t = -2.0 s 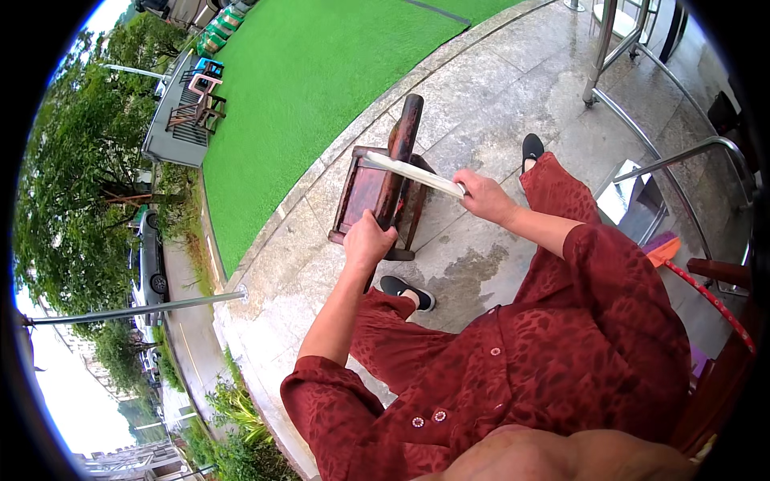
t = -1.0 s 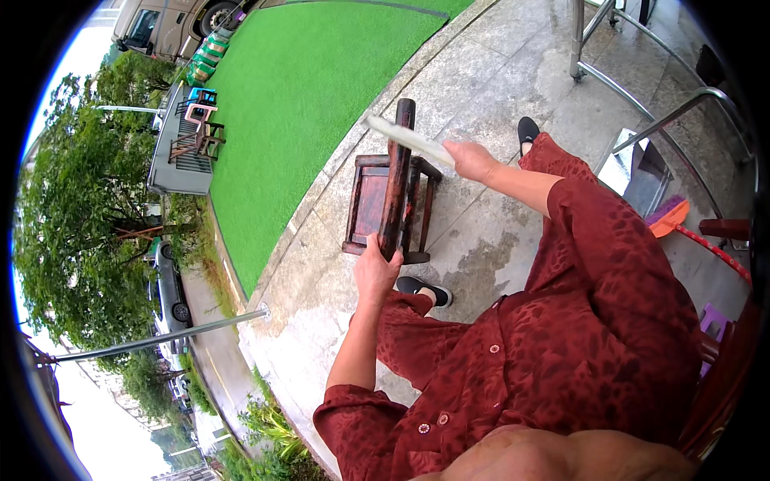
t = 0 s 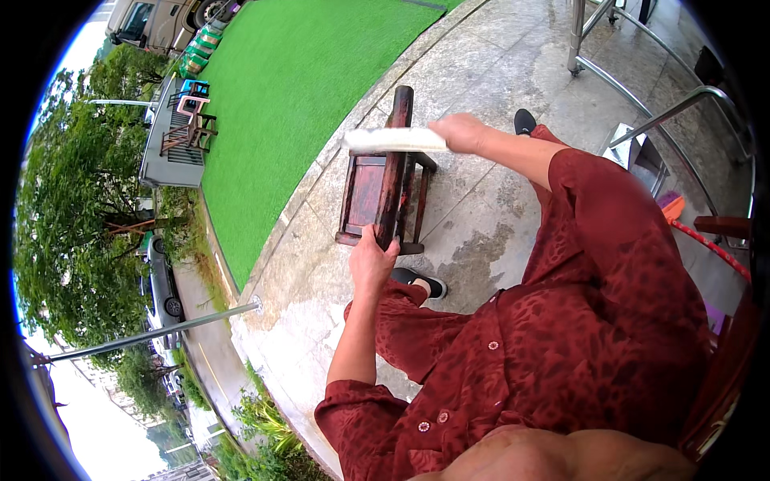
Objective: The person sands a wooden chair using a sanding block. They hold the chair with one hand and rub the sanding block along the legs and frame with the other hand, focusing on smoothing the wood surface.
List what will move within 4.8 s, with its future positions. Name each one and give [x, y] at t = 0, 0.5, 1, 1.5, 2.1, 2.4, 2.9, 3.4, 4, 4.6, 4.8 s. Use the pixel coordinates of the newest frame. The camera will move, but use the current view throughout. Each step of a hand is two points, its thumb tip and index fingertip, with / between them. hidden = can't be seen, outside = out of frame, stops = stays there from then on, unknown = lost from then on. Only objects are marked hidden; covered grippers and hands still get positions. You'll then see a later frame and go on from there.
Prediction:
broad knife with white handle: [409, 139] [412, 116] [401, 176] [404, 206] [414, 157] [395, 213] [401, 185] [417, 119] [400, 192] [425, 116] [402, 198]
left hand: [396, 240]/[374, 231] [392, 255]/[370, 239] [355, 268]/[356, 261] [357, 268]/[358, 266] [379, 256]/[366, 255] [387, 259]/[367, 253] stops
right hand: [439, 139]/[438, 137] [445, 121]/[442, 120] [437, 160]/[432, 157] [436, 191]/[432, 188] [435, 164]/[436, 158] [417, 205]/[418, 199] [424, 180]/[427, 174] [451, 123]/[449, 121] [436, 180]/[433, 177] [453, 132]/[447, 127] [437, 183]/[430, 180]

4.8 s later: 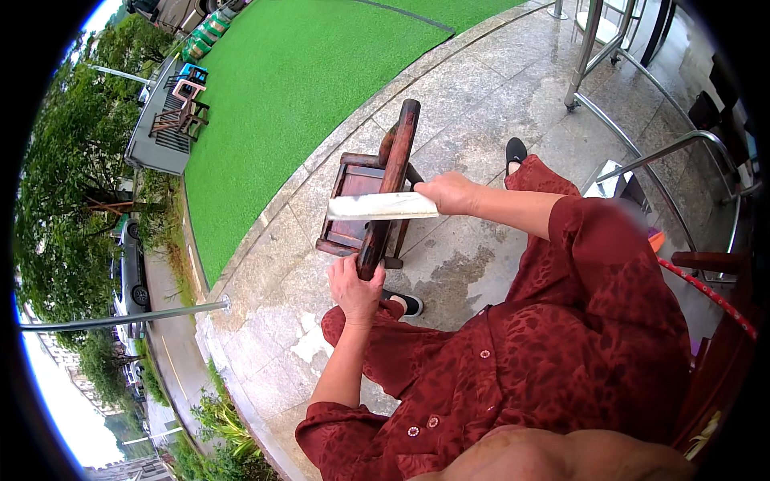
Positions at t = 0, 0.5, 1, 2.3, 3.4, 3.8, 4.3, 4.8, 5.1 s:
small red-black wooden chair: [371, 198] [394, 211] [408, 216] [415, 219] [417, 218] [416, 218] [412, 217] stops
broad knife with white handle: [397, 206] [454, 216] [487, 195] [512, 170] [522, 178] [537, 168] [550, 195] stops
left hand: [378, 264]/[359, 256] [439, 284]/[418, 263] [461, 290]/[442, 266] [490, 298]/[472, 267] [499, 300]/[480, 266] [496, 299]/[479, 267] stops
right hand: [435, 195]/[427, 191] [491, 203]/[481, 200] [519, 192]/[514, 185] [547, 178]/[543, 171] [555, 176]/[551, 171] [569, 168]/[566, 164] [578, 186]/[577, 180] [578, 174]/[580, 170] [578, 174]/[580, 170]

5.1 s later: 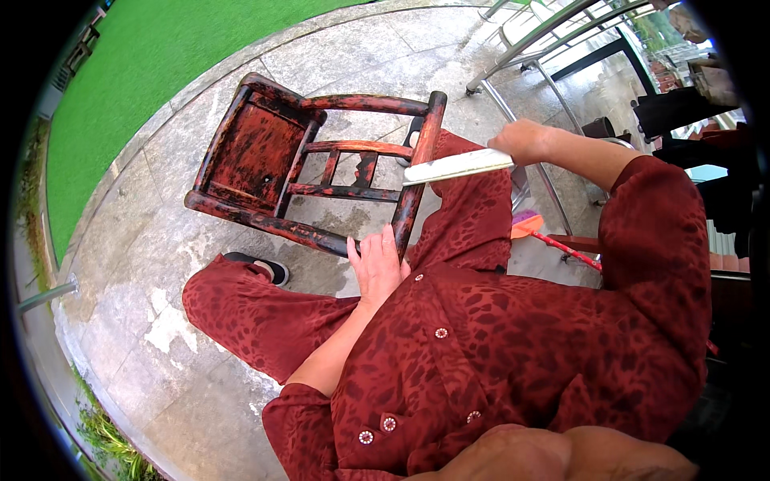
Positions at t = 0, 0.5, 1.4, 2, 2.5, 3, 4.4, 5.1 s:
small red-black wooden chair: [309, 162] [308, 156] [271, 136] [273, 131] [273, 132] [281, 137] [266, 142] [253, 165]
broad knife with white handle: [469, 164] [443, 137] [319, 155] [294, 171] [298, 148] [341, 110] [415, 55] [406, 147]
left hand: [403, 262]/[388, 224] [382, 256]/[367, 216] [287, 208]/[261, 195] [279, 206]/[257, 193] [273, 207]/[252, 189] [273, 217]/[256, 200] [245, 227]/[235, 202] [208, 268]/[196, 228]
right hand: [509, 149]/[508, 146] [478, 145]/[475, 138] [356, 152]/[357, 145] [329, 162]/[330, 157] [335, 146]/[333, 140] [376, 117]/[374, 111] [433, 80]/[430, 77] [403, 182]/[398, 182]

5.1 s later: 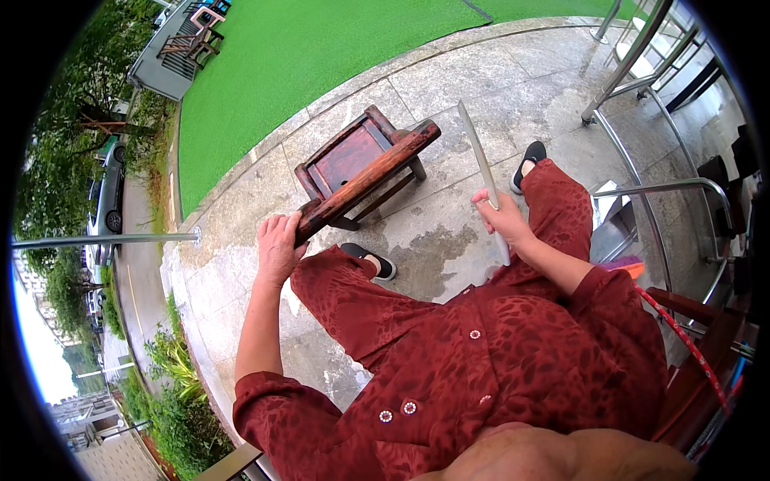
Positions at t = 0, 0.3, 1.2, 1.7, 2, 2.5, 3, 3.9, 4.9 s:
broad knife with white handle: [484, 171] [446, 165] [462, 177] [468, 179] [444, 208] [449, 197] [446, 197] [458, 186] [491, 178]
left hand: [307, 243]/[302, 213] [413, 243]/[400, 214] [473, 193]/[469, 177] [481, 197]/[476, 179] [469, 216]/[460, 195] [473, 210]/[466, 188] [472, 208]/[466, 188] [477, 203]/[471, 184] [357, 217]/[336, 185]
right hand: [479, 203]/[476, 202] [455, 217]/[454, 211] [480, 206]/[468, 213] [486, 212]/[468, 215] [478, 227]/[463, 237] [479, 221]/[467, 233] [480, 221]/[469, 232] [485, 215]/[473, 229] [497, 219]/[493, 214]

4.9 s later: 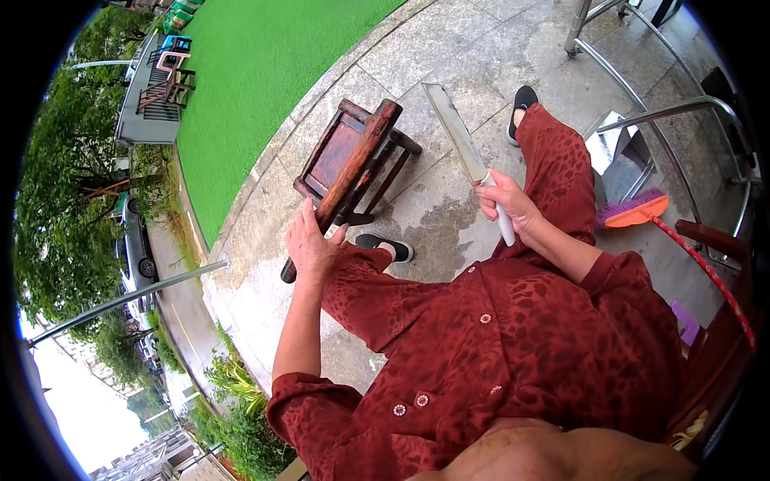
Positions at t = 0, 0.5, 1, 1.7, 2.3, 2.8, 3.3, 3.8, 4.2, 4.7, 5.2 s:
small red-black wooden chair: [351, 171] [328, 159] [314, 165] [311, 161] [321, 170] [345, 178] [361, 176] [365, 181] stops
broad knife with white handle: [464, 148] [464, 162] [465, 170] [487, 177] [458, 157] [468, 144] [493, 154] [489, 155] [490, 163] [488, 164] [488, 154]
left hand: [342, 222]/[314, 198] [290, 201]/[282, 188] [298, 211]/[286, 202] [325, 190]/[312, 181] [354, 205]/[342, 201] [424, 187]/[412, 185] [458, 207]/[442, 189] [462, 227]/[445, 218] stops
right hand: [481, 191]/[477, 185] [472, 195]/[473, 193] [473, 200]/[474, 199] [483, 188]/[473, 177] [464, 191]/[466, 203] [475, 177]/[485, 196] [498, 179]/[509, 194] [494, 177]/[502, 190] [494, 180]/[502, 188] [492, 187]/[503, 196] [495, 179]/[504, 185]

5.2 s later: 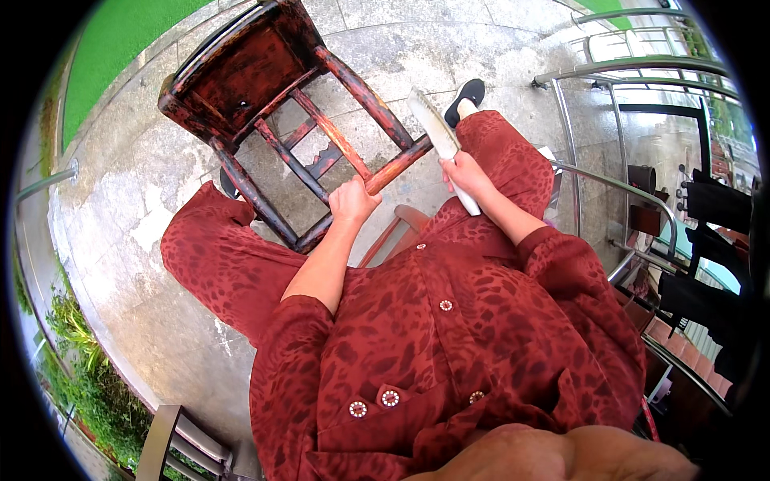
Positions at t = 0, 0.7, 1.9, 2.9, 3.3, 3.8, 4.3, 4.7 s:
small red-black wooden chair: [279, 108] [279, 104] [278, 108] [323, 78] [317, 80] stops
broad knife with white handle: [442, 138] [429, 142] [407, 97] [454, 154] [441, 164] [451, 158] [444, 165] [448, 158]
left hand: [376, 195]/[361, 187] [374, 193]/[360, 181] [376, 193]/[361, 185] [370, 186]/[361, 172] [366, 191]/[357, 177] [350, 188]/[345, 171] [347, 193]/[343, 177] [346, 186]/[343, 168]
right hand: [438, 166]/[443, 175] [439, 170]/[441, 160] [416, 120]/[421, 130] [444, 171]/[440, 179] [430, 179]/[430, 185] [439, 171]/[437, 178] [435, 186]/[428, 187] [437, 184]/[428, 180]

